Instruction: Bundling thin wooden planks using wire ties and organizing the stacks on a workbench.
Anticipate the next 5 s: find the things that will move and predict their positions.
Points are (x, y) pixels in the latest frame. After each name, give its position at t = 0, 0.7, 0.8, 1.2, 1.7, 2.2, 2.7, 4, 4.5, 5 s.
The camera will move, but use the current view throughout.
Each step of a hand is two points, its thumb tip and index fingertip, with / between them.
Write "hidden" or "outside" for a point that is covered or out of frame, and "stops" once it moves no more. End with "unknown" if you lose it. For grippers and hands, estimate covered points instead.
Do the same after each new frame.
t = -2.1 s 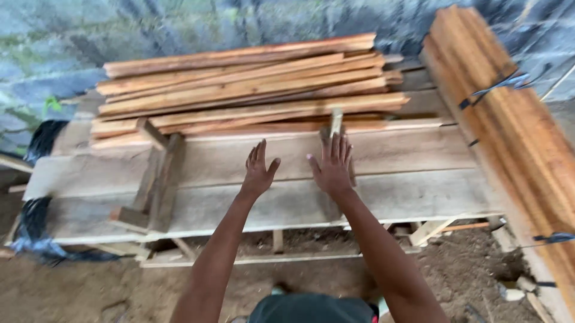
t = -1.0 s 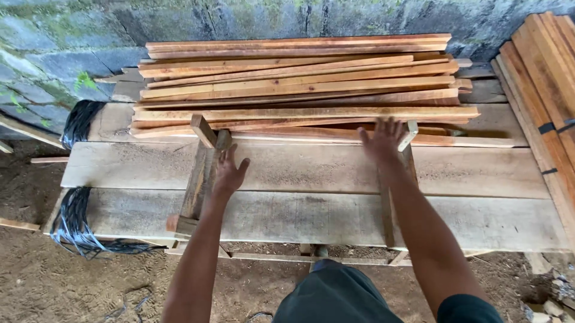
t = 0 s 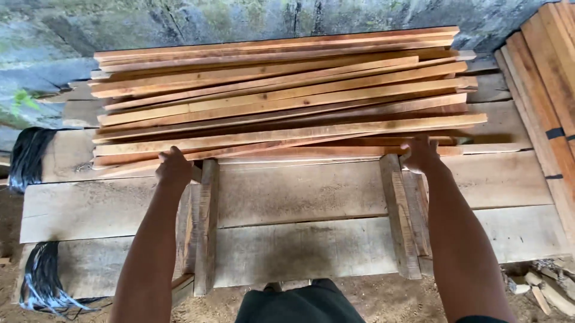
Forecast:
orange wooden plank with a dark knot: (271, 69) (271, 69) (271, 69) (271, 69) (271, 69) (268, 74) (278, 77) (280, 126) (291, 174) (292, 187)
left hand: (189, 159)/(175, 153) (188, 165)/(177, 158) (191, 163)/(180, 156) (208, 113)/(202, 109) (224, 76)/(216, 71) (229, 81)/(217, 73) (234, 89)/(222, 83) (218, 140)/(213, 126) (230, 184)/(226, 175) (242, 195)/(240, 185)
right hand: (398, 160)/(403, 144) (408, 151)/(411, 146) (404, 146)/(408, 141) (375, 92)/(373, 83) (328, 59)/(332, 47) (317, 67)/(333, 53) (321, 70)/(336, 61) (343, 128)/(363, 109) (349, 179)/(368, 161) (346, 190)/(357, 175)

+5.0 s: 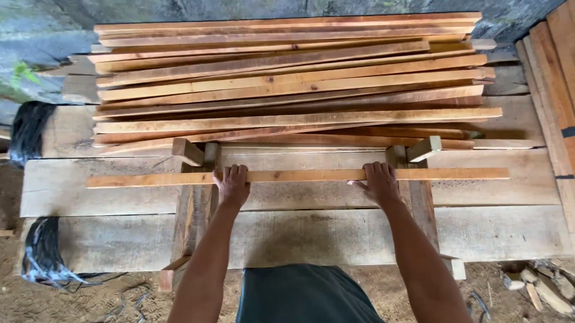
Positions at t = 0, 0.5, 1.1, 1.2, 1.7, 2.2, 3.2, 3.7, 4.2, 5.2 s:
left hand: (247, 181)/(245, 171) (248, 180)/(245, 166) (252, 181)/(244, 177) (255, 178)/(243, 177) (256, 160)/(244, 176) (262, 172)/(245, 166) (256, 166)/(243, 173) (246, 164)/(244, 173) (246, 162)/(245, 169) (242, 154)/(240, 163)
right hand: (354, 182)/(366, 168) (357, 185)/(370, 167) (361, 181)/(368, 178) (360, 178)/(368, 173) (357, 161)/(368, 176) (353, 166)/(368, 167) (360, 175)/(364, 171) (357, 163)/(367, 175) (357, 156)/(366, 169) (356, 154)/(362, 166)

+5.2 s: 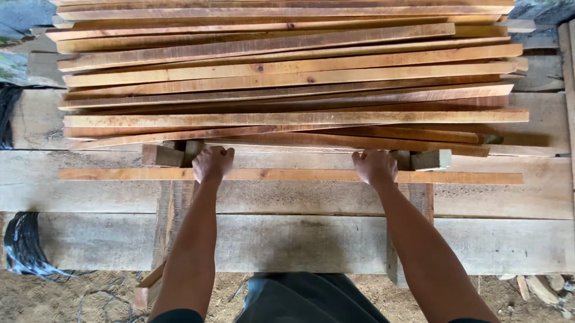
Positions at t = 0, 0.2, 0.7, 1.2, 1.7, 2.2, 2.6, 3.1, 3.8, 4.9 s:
pale rough-sawn wooden plank: (296, 118) (296, 118) (296, 118) (296, 118) (296, 118) (296, 118) (296, 118) (296, 118) (296, 118) (304, 135)
left hand: (228, 154)/(227, 163) (228, 153)/(227, 162) (227, 152)/(226, 161) (226, 151)/(224, 159) (226, 147)/(226, 155) (226, 148)/(224, 156) (239, 149)/(235, 148) (246, 149)/(242, 139) (248, 121)/(237, 96) (240, 142)/(220, 124)
right hand: (355, 157)/(360, 169) (355, 157)/(360, 169) (358, 152)/(363, 165) (358, 150)/(364, 164) (358, 150)/(364, 162) (381, 140)/(376, 155) (369, 144)/(376, 161) (360, 146)/(366, 146) (337, 124)/(342, 92) (351, 139)/(365, 120)

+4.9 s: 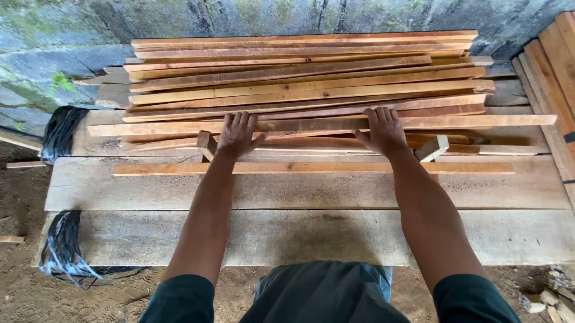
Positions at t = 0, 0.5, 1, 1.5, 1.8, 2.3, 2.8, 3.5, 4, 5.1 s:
pale rough-sawn wooden plank: (319, 125) (321, 122) (315, 132) (317, 161) (315, 167) (311, 167) (310, 168) (314, 184) (314, 177) (307, 184)
left hand: (267, 134)/(253, 118) (260, 129)/(257, 113) (263, 140)/(247, 126) (266, 169)/(253, 155) (269, 174)/(257, 160) (271, 176)/(261, 161) (242, 177)/(238, 161) (238, 190)/(227, 177) (261, 169)/(253, 155) (238, 188)/(238, 179)
right hand: (356, 131)/(367, 112) (367, 128)/(371, 115) (356, 140)/(370, 120) (351, 168)/(363, 150) (347, 173)/(358, 156) (346, 179)/(356, 161) (369, 177)/(377, 158) (366, 190)/(381, 170) (353, 171)/(358, 147) (362, 186)/(366, 178)

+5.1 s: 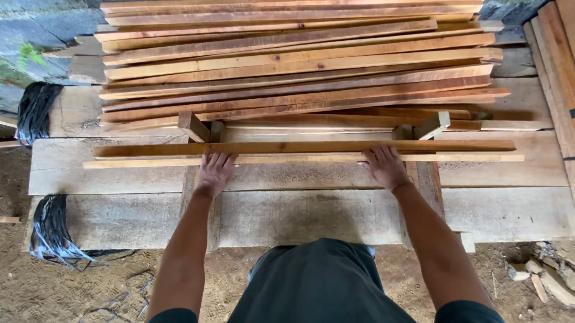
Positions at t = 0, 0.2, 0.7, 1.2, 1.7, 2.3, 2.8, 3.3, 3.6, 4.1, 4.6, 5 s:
pale rough-sawn wooden plank: (305, 159) (304, 158) (314, 141) (310, 141) (310, 147) stops
left hand: (235, 165)/(234, 155) (239, 161)/(232, 149) (251, 154)/(245, 138) (258, 153)/(244, 142) (255, 121)/(245, 137) (248, 127)/(246, 136) (247, 126)/(245, 135) (248, 126)/(246, 134) (260, 124)/(252, 127) (250, 125)/(247, 113) stops
right hand: (362, 160)/(366, 151) (362, 161)/(365, 149) (362, 150)/(371, 135) (359, 151)/(373, 139) (368, 113)/(374, 128) (369, 122)/(377, 133) (369, 126)/(378, 133) (373, 128)/(381, 130) (369, 126)/(371, 129) (365, 121)/(368, 101) (361, 124)/(367, 106) (362, 126)/(369, 108)

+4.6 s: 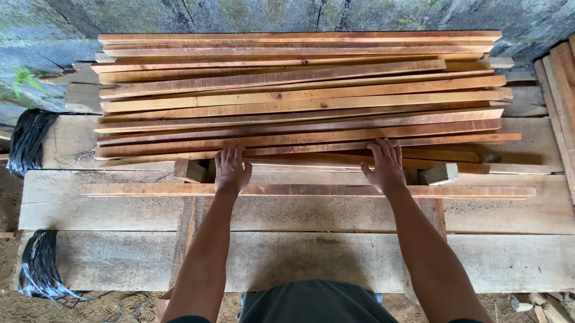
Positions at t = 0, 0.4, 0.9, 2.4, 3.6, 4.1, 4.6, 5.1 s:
reddish wooden plank with a tapered end: (311, 148) (311, 152) (314, 150) (315, 170) (316, 211) (310, 230) (311, 230) (312, 224)
left hand: (246, 164)/(243, 150) (245, 164)/(243, 151) (245, 163)/(244, 150) (236, 158)/(232, 159) (239, 190)/(229, 176) (242, 219)/(236, 205) (242, 220)/(234, 206) (236, 214)/(233, 204)
right hand: (363, 165)/(369, 146) (363, 165)/(372, 147) (363, 161)/(371, 144) (377, 163)/(392, 152) (397, 190)/(404, 184) (366, 218)/(375, 212) (368, 217)/(376, 214) (375, 216)/(375, 205)

